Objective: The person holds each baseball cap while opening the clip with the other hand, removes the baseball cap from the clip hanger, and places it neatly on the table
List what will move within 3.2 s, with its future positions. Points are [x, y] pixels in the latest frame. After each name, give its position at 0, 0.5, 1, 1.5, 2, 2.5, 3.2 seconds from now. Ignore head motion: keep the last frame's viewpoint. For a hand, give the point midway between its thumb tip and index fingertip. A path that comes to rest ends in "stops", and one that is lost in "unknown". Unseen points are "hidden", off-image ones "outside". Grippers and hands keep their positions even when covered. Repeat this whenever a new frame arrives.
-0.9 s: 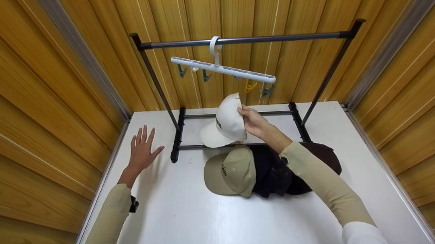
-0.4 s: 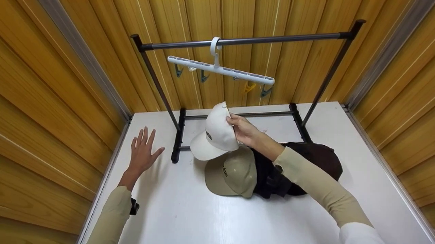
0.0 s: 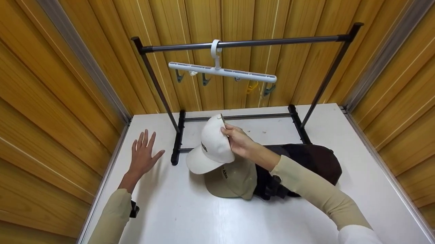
white baseball cap: [212, 146] [211, 157] [208, 166] [207, 173] [207, 175] [210, 177] [212, 177]
left hand: [162, 144] [164, 145] [165, 147] [166, 149] [166, 150] [168, 151] [170, 151]
right hand: [222, 128] [219, 140] [219, 149] [222, 163] [227, 167] [231, 170] [236, 173]

